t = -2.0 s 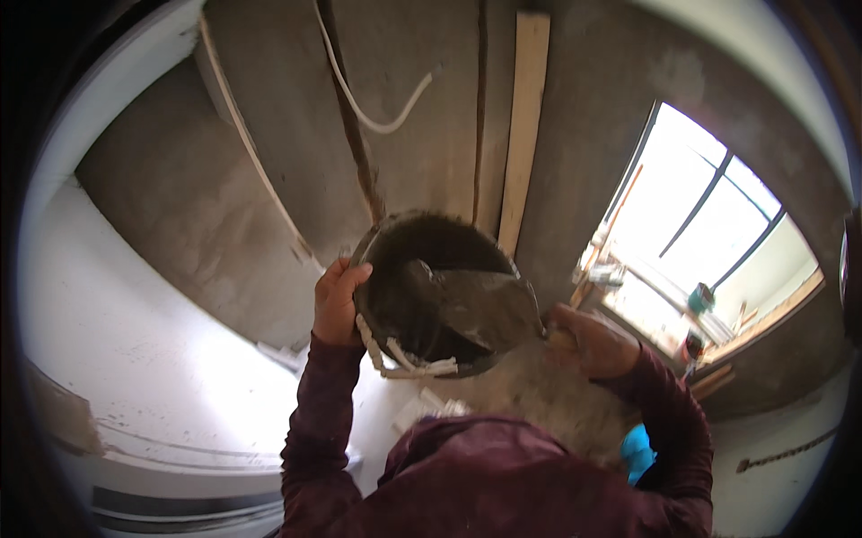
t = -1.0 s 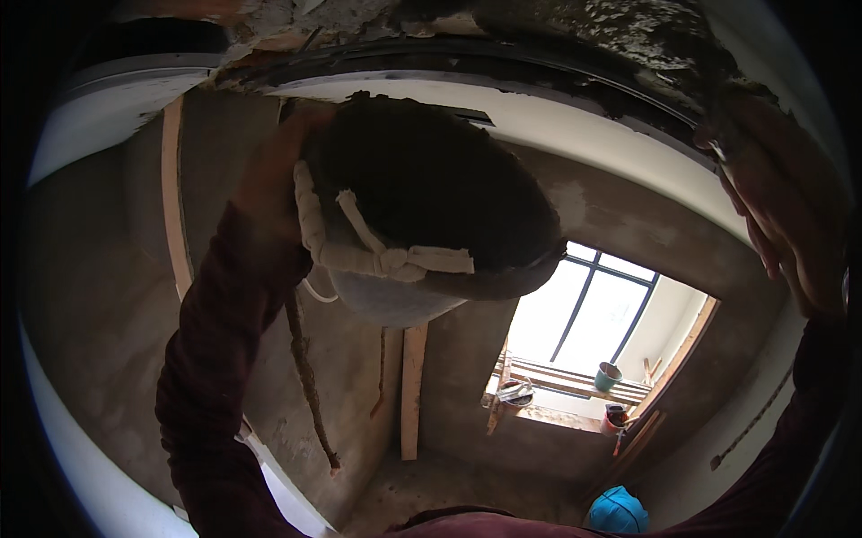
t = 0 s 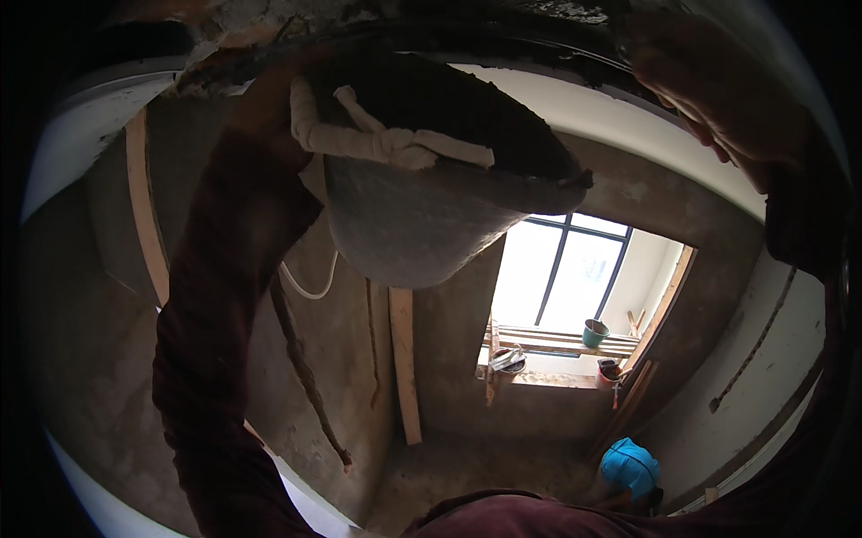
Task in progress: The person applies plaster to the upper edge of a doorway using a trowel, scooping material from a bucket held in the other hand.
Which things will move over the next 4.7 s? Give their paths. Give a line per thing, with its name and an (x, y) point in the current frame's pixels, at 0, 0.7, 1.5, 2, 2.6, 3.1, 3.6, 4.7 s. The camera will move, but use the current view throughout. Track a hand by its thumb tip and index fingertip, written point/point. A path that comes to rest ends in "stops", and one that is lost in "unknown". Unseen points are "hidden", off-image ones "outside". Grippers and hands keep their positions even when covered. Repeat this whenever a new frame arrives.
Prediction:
plaster bucket with cloth-wrapped handle: (431, 161) (447, 163) (441, 158) (441, 188) (470, 391) (487, 448) (533, 448) (537, 435)
wooden-handled trowel: (572, 19) (580, 19) (579, 4) (577, 1) (539, 401) hidden hidden (524, 446)
left hand: (319, 86)/(339, 53) (343, 56)/(353, 51) (341, 66)/(353, 57) (352, 88)/(373, 85) (453, 367)/(440, 355) (471, 434)/(445, 430) (521, 421)/(496, 420) (526, 413)/(512, 418)
right hand: (642, 56)/(672, 90) (676, 78)/(664, 51) (681, 69)/(660, 61) (668, 74)/(654, 68) (583, 417)/(575, 407) (528, 459)/(517, 449) (571, 459)/(555, 452) (553, 452)/(551, 450)

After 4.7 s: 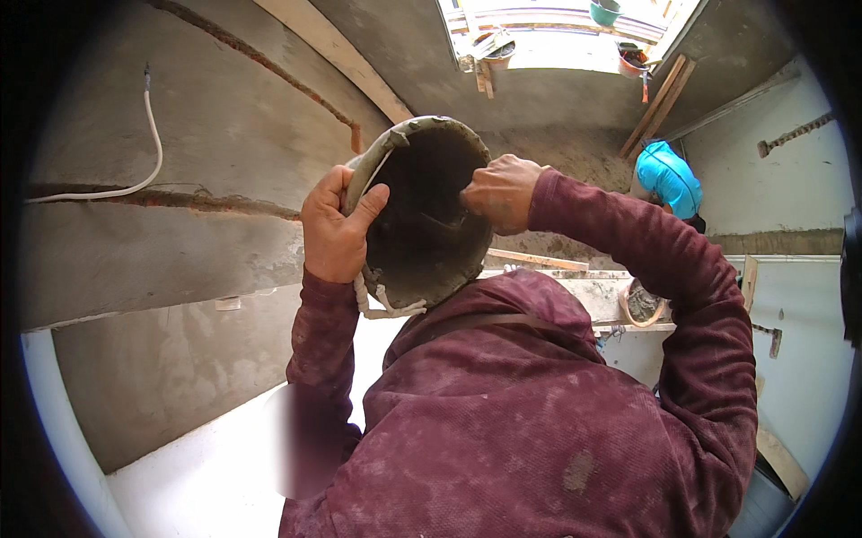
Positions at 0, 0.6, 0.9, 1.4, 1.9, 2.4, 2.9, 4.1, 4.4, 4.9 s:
plaster bucket with cloth-wrapped handle: (420, 215) (372, 173) (337, 164) (153, 31) hidden hidden hidden hidden hidden hidden
wooden-handled trowel: (444, 208) (402, 192) (410, 125) hidden hidden hidden hidden hidden hidden hidden
left hand: (387, 186)/(367, 199) (302, 179)/(302, 202) (261, 164)/(265, 170) (80, 99)/(85, 95) unknown
right hand: (495, 211)/(494, 207) (479, 221)/(469, 194) (525, 201)/(519, 149) unknown

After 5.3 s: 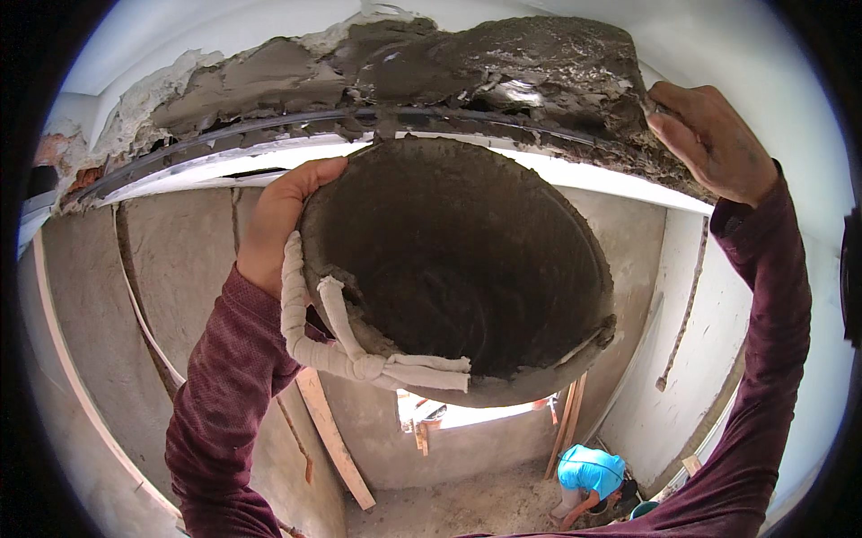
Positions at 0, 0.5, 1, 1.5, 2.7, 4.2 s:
plaster bucket with cloth-wrapped handle: (455, 269) (452, 278) (426, 332) (466, 439) (476, 473) (521, 468)
wooden-handled trowel: (572, 65) (594, 81) (628, 68) (505, 436) (473, 469) (480, 495)
left hand: (329, 168)/(362, 168) (345, 188)/(376, 184) (338, 254)/(356, 257) (445, 395)/(441, 404) (451, 433)/(440, 449) (505, 438)/(499, 448)
right hand: (649, 117)/(664, 124) (682, 170)/(686, 157) (730, 175)/(731, 155) (547, 471)/(548, 461) (507, 508)/(506, 493) (519, 524)/(517, 512)

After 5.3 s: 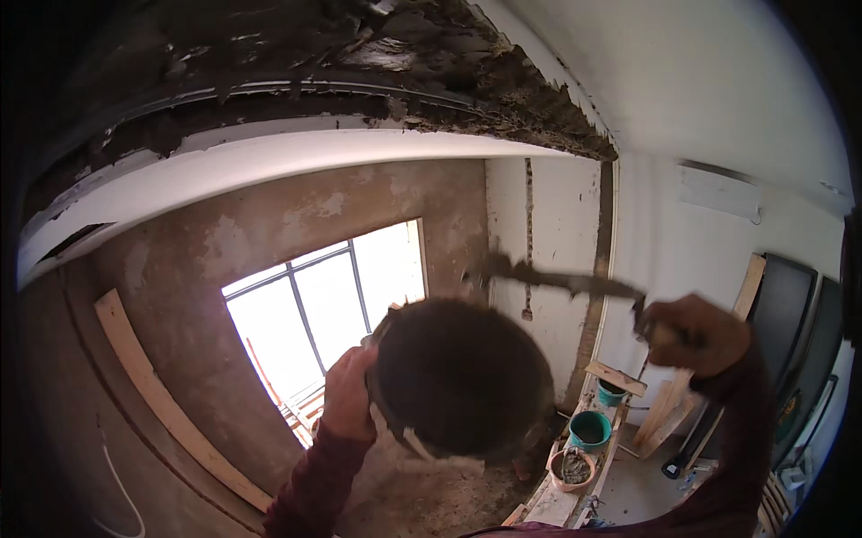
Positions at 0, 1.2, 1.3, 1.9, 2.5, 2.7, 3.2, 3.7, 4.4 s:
plaster bucket with cloth-wrapped handle: (461, 379) (474, 277) (466, 279) (487, 277) (473, 306) (477, 310) (458, 353) (461, 469) (477, 462)
wooden-handled trowel: (586, 285) (541, 1) (537, 4) (584, 21) (619, 44) (539, 48) (658, 97) (496, 464) hidden
left hand: (388, 377)/(386, 357) (325, 193)/(365, 191) (323, 195)/(359, 193) (339, 188)/(370, 183) (349, 219)/(375, 224) (361, 227)/(390, 229) (371, 290)/(386, 298) (439, 439)/(426, 440) (457, 441)/(446, 444)
right hand: (650, 363)/(647, 335) (663, 61)/(657, 42) (662, 62)/(654, 41) (721, 136)/(704, 77) (738, 173)/(729, 133) (659, 139)/(660, 112) (732, 218)/(728, 180) (537, 477)/(540, 464) (517, 494)/(495, 484)

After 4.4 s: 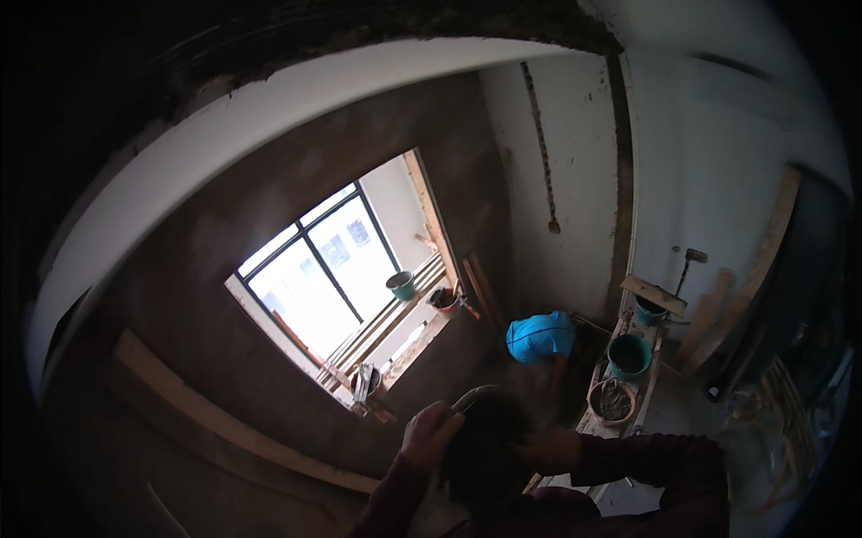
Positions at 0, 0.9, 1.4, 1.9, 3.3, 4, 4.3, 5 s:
plaster bucket with cloth-wrapped handle: (485, 441) (485, 442) (474, 437) (462, 441) (431, 424) (422, 421) (440, 429) (384, 434)
wooden-handled trowel: hidden hidden hidden (551, 421) (441, 401) (444, 424) (432, 422) (403, 417)
left hand: (460, 419)/(450, 421) (455, 418)/(444, 418) (435, 421)/(423, 421) (427, 421)/(422, 428) (390, 380)/(388, 386) (397, 390)/(387, 392) (417, 408)/(404, 405) (330, 456)/(338, 460)
right hand: (536, 466)/(513, 454) (542, 445)/(536, 433) (567, 438)/(556, 439) (597, 429)/(602, 422) (477, 395)/(471, 384) (478, 414)/(474, 405) (489, 437)/(484, 428) (471, 413)/(465, 407)

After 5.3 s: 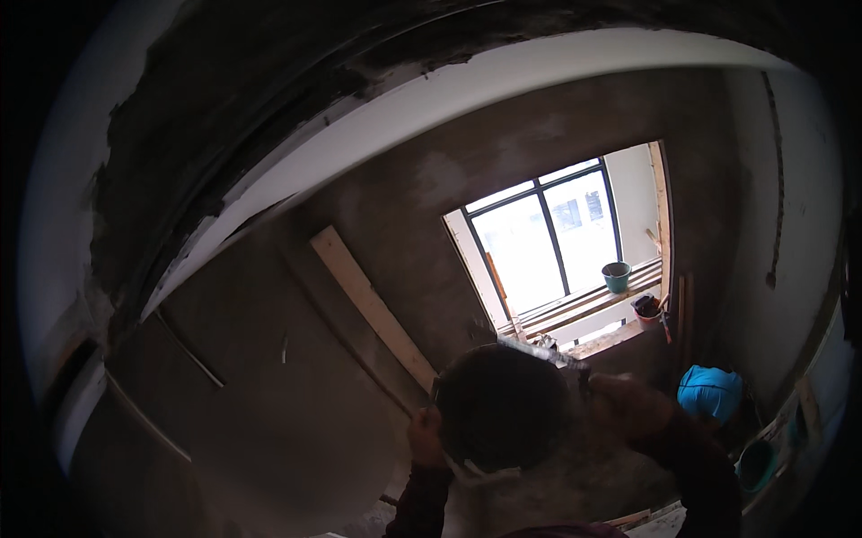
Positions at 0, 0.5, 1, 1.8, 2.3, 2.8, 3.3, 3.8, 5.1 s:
plaster bucket with cloth-wrapped handle: (501, 409) (485, 427) (498, 363) (526, 314) (520, 360) (491, 423) (488, 419) (502, 434) (464, 450)
wooden-handled trowel: (545, 355) (508, 176) (597, 52) (711, 48) (565, 149) (469, 136) (481, 152) (545, 434) (491, 440)
left hand: (435, 407)/(442, 414) (429, 425)/(432, 427) (424, 351)/(434, 351) (438, 252)/(459, 271) (461, 298)/(471, 319) (457, 382)/(455, 391) (444, 381)/(450, 390) (462, 390)/(467, 395) (447, 408)/(443, 411)
right hand: (593, 405)/(590, 396) (585, 277)/(586, 260) (721, 151)/(712, 123) (773, 192)/(788, 160) (643, 331)/(643, 334) (523, 238)/(520, 253) (541, 251)/(529, 272) (580, 486)/(584, 460) (526, 451)/(527, 442)

